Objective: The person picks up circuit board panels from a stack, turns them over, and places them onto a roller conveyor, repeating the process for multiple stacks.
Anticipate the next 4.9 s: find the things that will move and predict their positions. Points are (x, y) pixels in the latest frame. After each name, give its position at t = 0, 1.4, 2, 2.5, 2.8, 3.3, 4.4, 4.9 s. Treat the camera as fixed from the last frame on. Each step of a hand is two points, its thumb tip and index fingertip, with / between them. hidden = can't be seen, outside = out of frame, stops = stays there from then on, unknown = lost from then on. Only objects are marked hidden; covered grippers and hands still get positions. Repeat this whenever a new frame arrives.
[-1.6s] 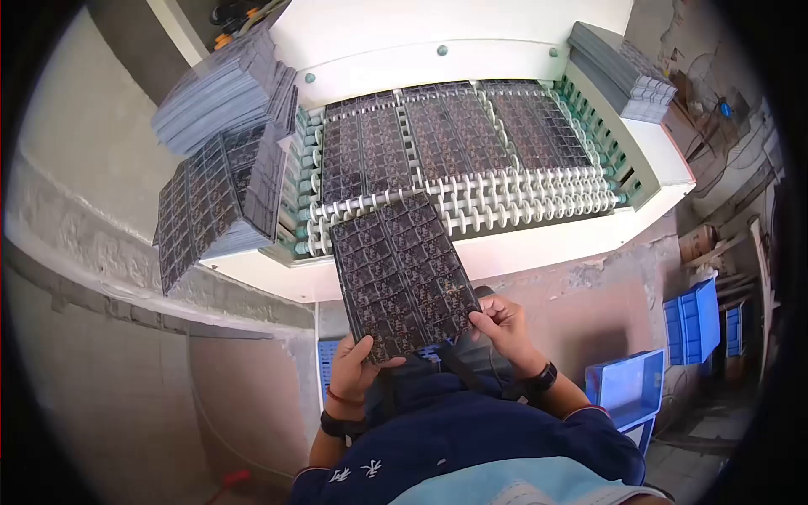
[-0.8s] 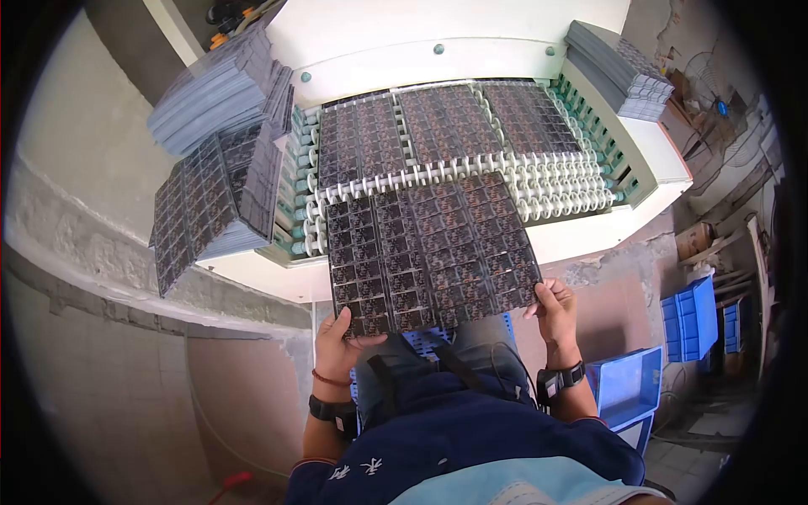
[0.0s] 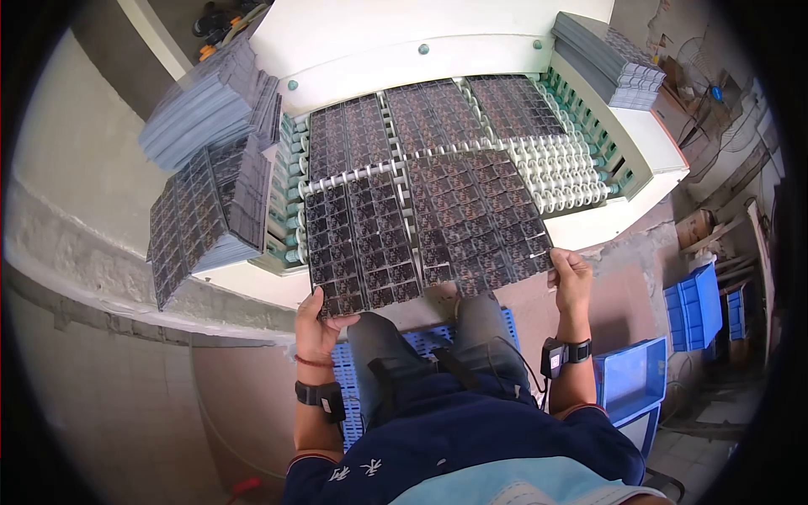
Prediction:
black circuit board panel: (362, 244) (343, 132) stops
black circuit board panel: (442, 221) hidden (423, 115) stops
black circuit board panel: (490, 217) (369, 201) (183, 222) (201, 219) (271, 238) (425, 265) (389, 278) (392, 277)
left hand: (318, 290)/(336, 282) (142, 313)/(180, 288) (154, 293)/(176, 281) (170, 297)/(182, 285) (241, 345)/(255, 316) (366, 337)/(384, 320) (348, 344)/(363, 329) (351, 341)/(365, 327)
right hand: (555, 252)/(550, 255) (542, 190)/(528, 187) (226, 196)/(233, 200) (247, 212)/(257, 205) (378, 267)/(377, 256) (488, 317)/(492, 308) (461, 319)/(464, 310) (461, 317)/(463, 309)

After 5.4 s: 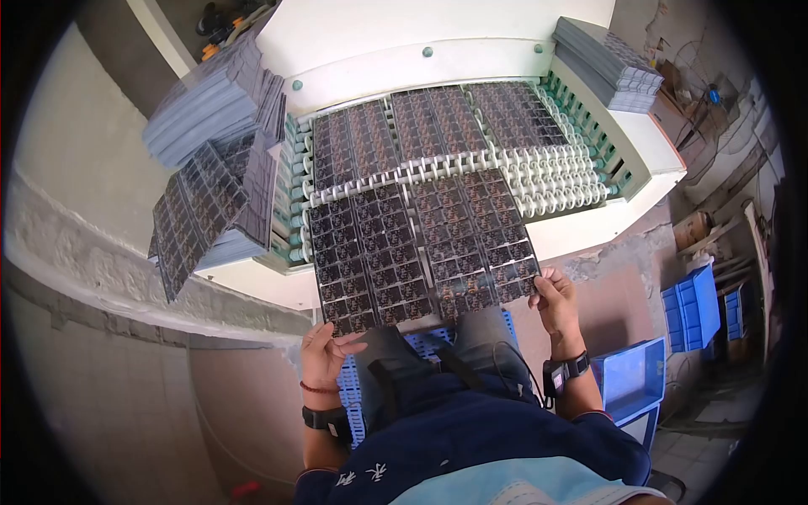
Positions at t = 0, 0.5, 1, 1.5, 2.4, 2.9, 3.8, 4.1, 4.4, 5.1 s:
black circuit board panel: (475, 240) (471, 216) (429, 117) stops
black circuit board panel: (369, 259) (370, 244) (345, 172) stops
black circuit board panel: hidden hidden (201, 213) (199, 213) (418, 263) (539, 163) (505, 109) stops
black circuit board panel: hidden hidden hidden hidden hidden (392, 272) (392, 289) (383, 288) stops
left hand: (327, 326)/(340, 318) (317, 305)/(329, 296) (272, 308)/(300, 297) (162, 283)/(176, 268) (373, 334)/(381, 316) (347, 335)/(358, 317) (351, 348)/(366, 335) (346, 349)/(359, 336) (345, 348)/(358, 336) (341, 345)/(353, 331)
right hand: (538, 278)/(538, 278) (538, 250)/(535, 250) (544, 259)/(537, 271) (528, 265)/(523, 278) (500, 302)/(507, 283) (598, 188)/(592, 190) (477, 317)/(473, 317) (461, 328)/(461, 335) (458, 328)/(460, 336) (452, 324)/(453, 331)

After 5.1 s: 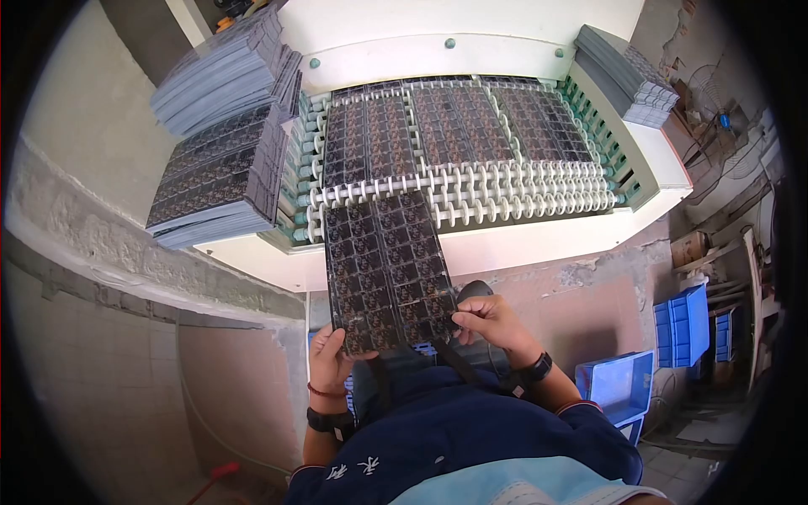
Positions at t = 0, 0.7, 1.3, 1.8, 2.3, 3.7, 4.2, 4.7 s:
black circuit board panel: (389, 271) (488, 228) (482, 206) (452, 116) stops
black circuit board panel: hidden (372, 246) (371, 224) (360, 128) stops
black circuit board panel: hidden hidden hidden hidden hidden (225, 163) (331, 228) (548, 151)
left hand: (342, 330)/(354, 316) (324, 299)/(339, 289) (306, 280)/(332, 269) (207, 276)/(202, 262) (248, 193)/(235, 179) (208, 281)/(180, 269) (315, 307)/(315, 269) (375, 325)/(381, 298)
right hand: (457, 316)/(457, 324) (553, 263)/(546, 272) (551, 252)/(537, 266) (562, 251)/(538, 266) (537, 230)/(530, 240) (263, 156)/(282, 147) (444, 241)/(441, 231) (603, 184)/(600, 187)

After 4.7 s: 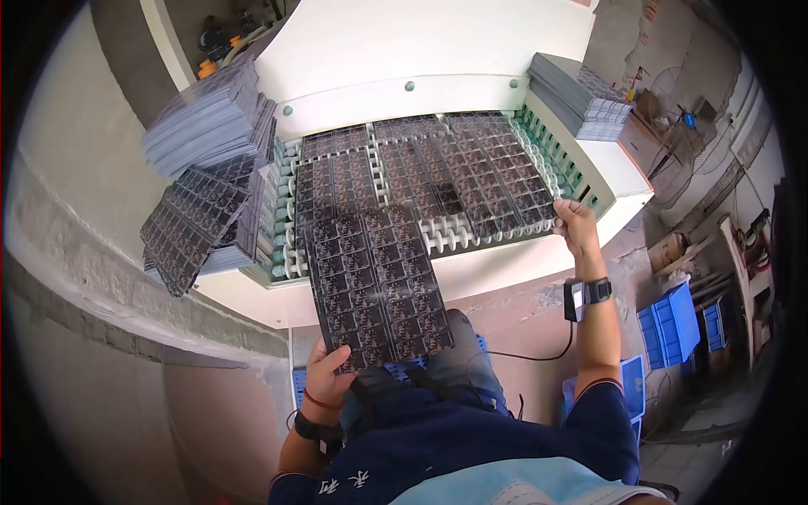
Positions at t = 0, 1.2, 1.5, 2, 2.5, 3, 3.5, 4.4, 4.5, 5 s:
black circuit board panel: (500, 179) (472, 138) stops
black circuit board panel: hidden hidden hidden hidden (312, 273) (337, 245) (345, 183) stops
black circuit board panel: hidden hidden hidden hidden hidden (420, 229) (415, 154) stops
black circuit board panel: (377, 288) (331, 300) (322, 297) (330, 292) (409, 269) (465, 234) (527, 203) (498, 180) stops
left hand: (347, 346)/(351, 322) (340, 353)/(345, 336) (333, 341)/(341, 328) (319, 326)/(338, 315) (308, 307)/(317, 298) (291, 294)/(305, 288) (283, 315)/(299, 313) (330, 350)/(351, 332) (328, 350)/(347, 333) (328, 347)/(344, 330)
right hand: (556, 202)/(554, 206) (431, 326)/(427, 326) (430, 326)/(425, 319) (428, 315)/(423, 314) (496, 290)/(489, 287) (525, 253)/(522, 257) (575, 222)/(573, 228) (438, 300)/(437, 300) (434, 303)/(434, 304) (429, 307)/(430, 308)

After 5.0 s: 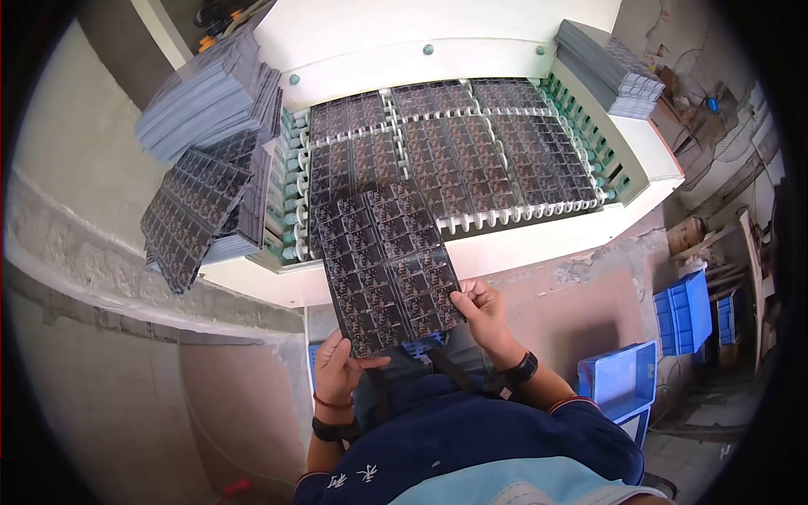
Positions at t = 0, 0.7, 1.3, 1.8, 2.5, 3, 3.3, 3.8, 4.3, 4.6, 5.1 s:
black circuit board panel: hidden hidden hidden hidden hidden (355, 264) (362, 245) (342, 166) stops
black circuit board panel: (389, 266) (395, 271) (394, 269) (393, 269) (388, 271) (451, 257) (482, 228) (452, 202) stops
black circuit board panel: hidden hidden hidden hidden hidden hidden hidden (203, 189) (193, 204) (187, 224) (175, 236)

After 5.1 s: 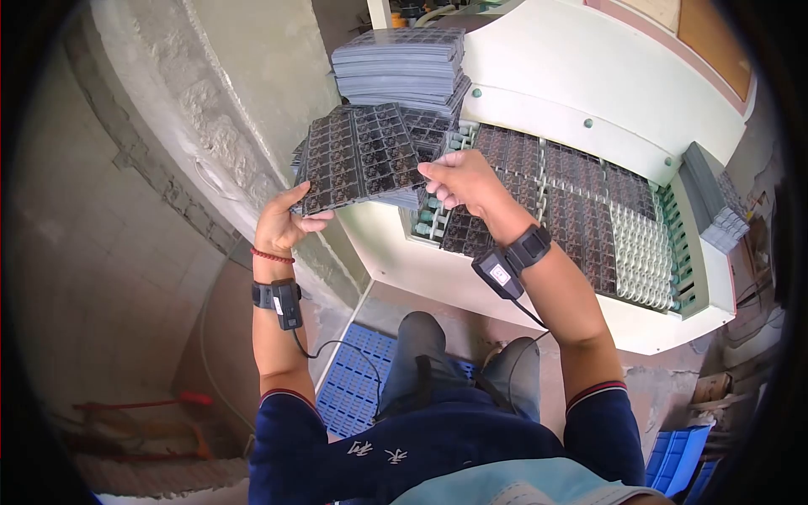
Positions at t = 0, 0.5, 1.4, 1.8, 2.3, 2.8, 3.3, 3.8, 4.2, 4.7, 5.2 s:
black circuit board panel: (360, 155) (386, 155) (643, 244) (640, 214) stops
black circuit board panel: hidden hidden hidden hidden hidden hidden hidden (485, 263) (484, 245) (487, 232) (487, 232)
black circuit board panel: hidden hidden hidden hidden hidden hidden hidden hidden (563, 268) (574, 255) (574, 255)
black circuit board panel: hidden hidden hidden (364, 150) (388, 144) (490, 227) (514, 279) (578, 292) (582, 273) (644, 294) (643, 273)
left hand: (303, 184)/(320, 184) (309, 180)/(325, 181) (317, 199)/(297, 190) (340, 205)/(307, 193) (352, 213)/(321, 195) (412, 289)/(444, 273) (462, 319)/(476, 318) (440, 294)/(448, 293) (438, 273)/(446, 270) (412, 263)/(426, 272) (310, 235)/(343, 233)
right hand: (423, 167)/(431, 178) (431, 165)/(435, 175) (670, 281)/(675, 283) (537, 208)/(540, 205) (433, 152)/(442, 162) (559, 270)/(558, 276) (554, 332)/(552, 334) (608, 343)/(605, 345) (615, 323)/(610, 324) (667, 340)/(663, 341) (678, 345)/(672, 342)

